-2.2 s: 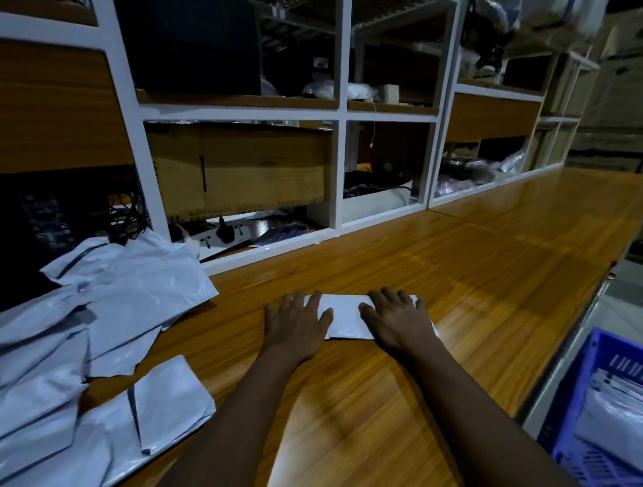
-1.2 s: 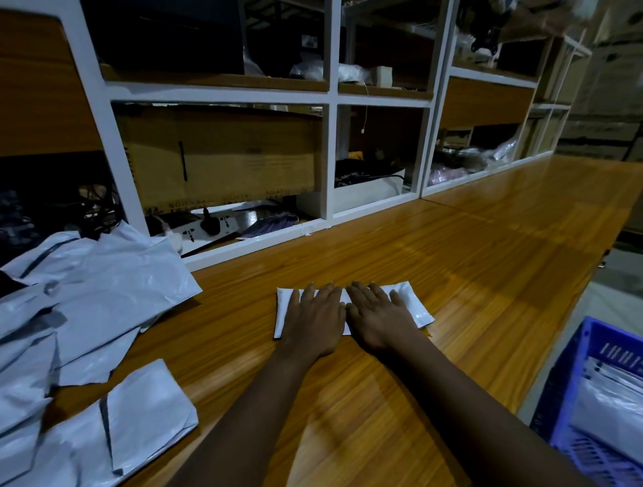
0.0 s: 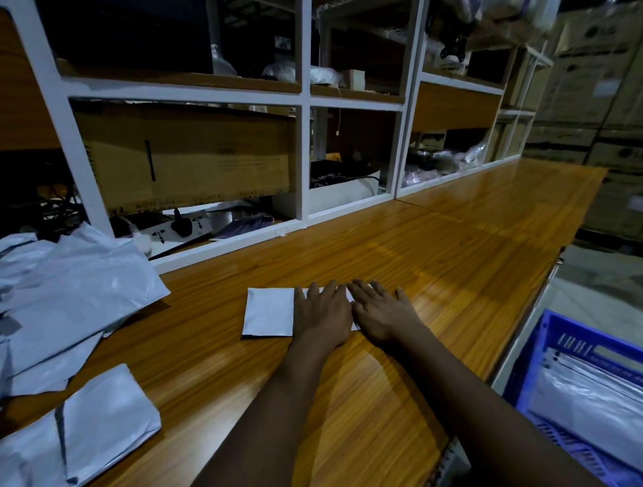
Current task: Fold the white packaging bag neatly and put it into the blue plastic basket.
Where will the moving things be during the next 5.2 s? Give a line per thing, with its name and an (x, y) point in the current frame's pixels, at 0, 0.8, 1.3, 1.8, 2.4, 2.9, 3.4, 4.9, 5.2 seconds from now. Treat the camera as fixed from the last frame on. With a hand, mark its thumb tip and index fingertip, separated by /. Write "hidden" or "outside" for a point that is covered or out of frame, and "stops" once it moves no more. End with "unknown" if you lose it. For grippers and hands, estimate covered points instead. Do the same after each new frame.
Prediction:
left hand: (348, 307)/(343, 279) (299, 290)/(273, 280) (289, 294)/(272, 271) (310, 302)/(309, 280) (305, 306)/(295, 282) (314, 315)/(280, 280) (314, 326)/(271, 283) (318, 328)/(289, 283) (299, 306)/(268, 284)
right hand: (352, 303)/(352, 279) (353, 306)/(354, 288) (353, 303)/(360, 291) (313, 309)/(319, 303) (314, 310)/(318, 297) (321, 315)/(318, 296) (320, 318)/(344, 284) (330, 324)/(348, 285) (351, 310)/(360, 292)

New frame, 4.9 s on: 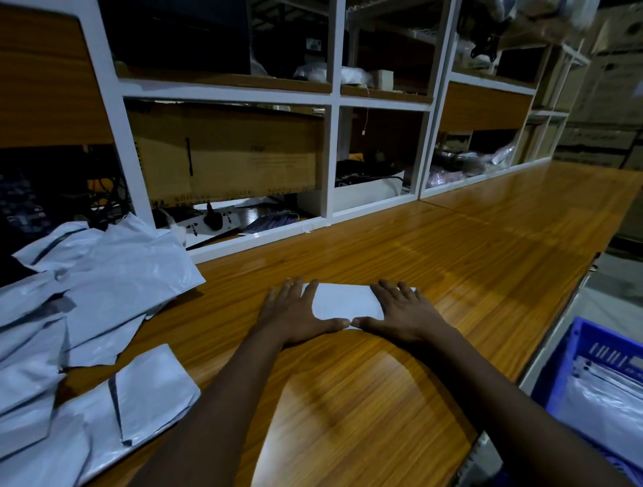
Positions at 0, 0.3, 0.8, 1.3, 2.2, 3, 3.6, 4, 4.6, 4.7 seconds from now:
white packaging bag: (349, 305) (350, 305) (348, 304) (357, 302) (355, 300) (364, 309) (495, 351) outside (642, 428) outside
left hand: (344, 321)/(315, 277) (326, 300)/(295, 277) (310, 300)/(296, 280) (350, 305)/(352, 277) (344, 279)/(342, 271) (361, 283)/(354, 271) (487, 312)/(472, 307) outside/(632, 357) (600, 414)/(609, 409) (608, 414)/(615, 411)
right hand: (356, 318)/(373, 282) (377, 306)/(385, 289) (375, 316)/(380, 302) (354, 304)/(352, 287) (367, 278)/(368, 273) (381, 283)/(383, 282) (525, 312)/(515, 323) outside outside outside

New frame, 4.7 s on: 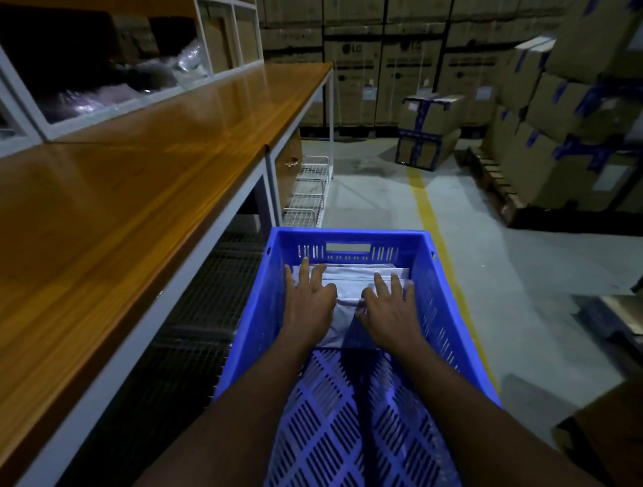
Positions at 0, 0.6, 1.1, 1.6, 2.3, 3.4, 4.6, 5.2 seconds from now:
white packaging bag: (348, 316) (344, 316) (343, 315) (321, 332) stops
left hand: (321, 316)/(322, 312) (329, 321)/(329, 278) (323, 332)/(324, 275) (297, 282)/(277, 201) unknown
right hand: (365, 334)/(375, 317) (350, 346)/(363, 292) (353, 329)/(367, 278) (318, 274)/(334, 234) unknown

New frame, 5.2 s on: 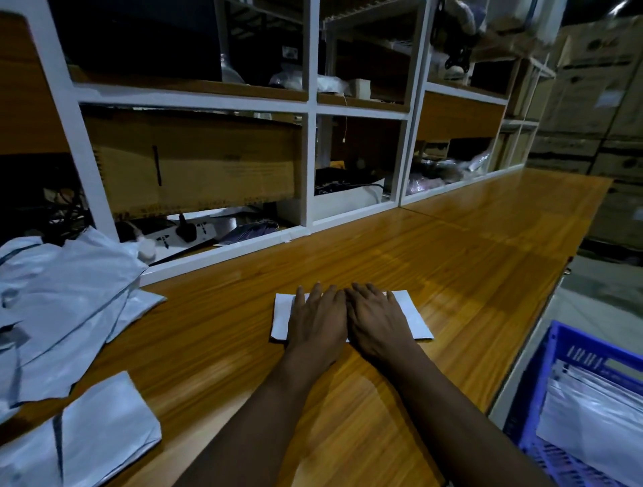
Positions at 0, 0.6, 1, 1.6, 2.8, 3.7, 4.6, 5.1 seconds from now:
left hand: (347, 322)/(343, 284) (344, 320)/(342, 289) (342, 318)/(339, 288) (340, 316)/(338, 288) (368, 325)/(368, 287) (342, 316)/(333, 286) (304, 310)/(291, 284) (316, 319)/(310, 290)
right hand: (341, 315)/(346, 293) (344, 317)/(344, 298) (343, 317)/(345, 293) (364, 313)/(365, 291) (384, 310)/(379, 290) (391, 314)/(387, 292) (368, 316)/(367, 295) (331, 326)/(332, 307)

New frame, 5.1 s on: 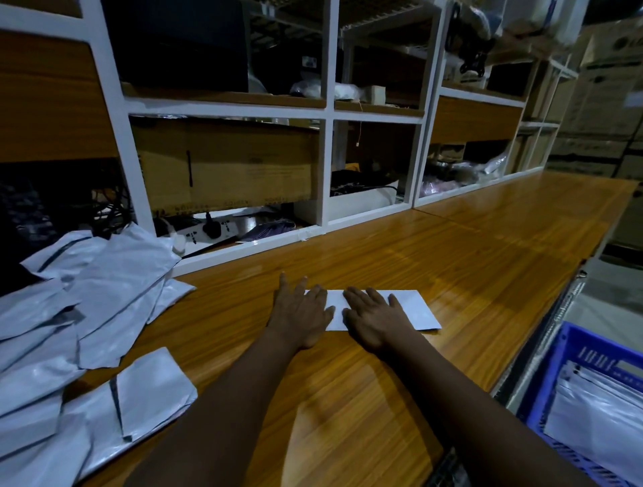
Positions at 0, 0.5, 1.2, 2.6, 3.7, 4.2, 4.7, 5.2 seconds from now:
left hand: (330, 309)/(325, 284) (311, 300)/(298, 277) (319, 298)/(302, 283) (352, 301)/(345, 281) (363, 302)/(358, 280) (344, 298)/(334, 280) (337, 296)/(326, 272) (346, 297)/(335, 280)
right hand: (345, 317)/(345, 300) (396, 318)/(401, 314) (363, 305)/(371, 301) (372, 309)/(378, 300) (368, 304)/(370, 288) (388, 306)/(394, 298) (392, 309)/(398, 302) (383, 307)/(385, 298)

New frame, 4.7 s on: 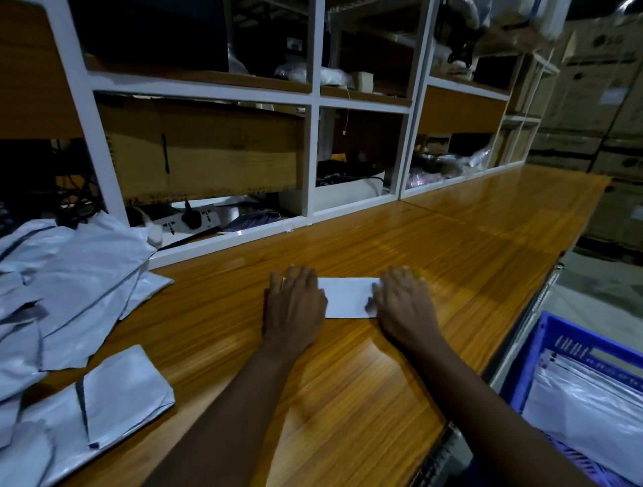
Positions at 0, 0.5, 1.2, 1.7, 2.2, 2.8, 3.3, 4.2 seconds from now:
white packaging bag: (348, 298) (350, 297) (349, 296) (346, 296) (382, 314) (598, 377) (603, 429) (594, 422)
left hand: (323, 289)/(311, 265) (332, 289)/(321, 272) (337, 266)/(333, 266) (338, 267)/(334, 266) (370, 279)/(368, 271) (573, 320)/(570, 314) (585, 387)/(577, 384) (555, 421)/(592, 377)
right hand: (378, 301)/(385, 294) (369, 299)/(372, 291) (361, 275)/(365, 270) (361, 272)/(369, 269) (399, 278)/(393, 286) outside/(623, 362) (633, 409)/(631, 415) (611, 457)/(632, 396)

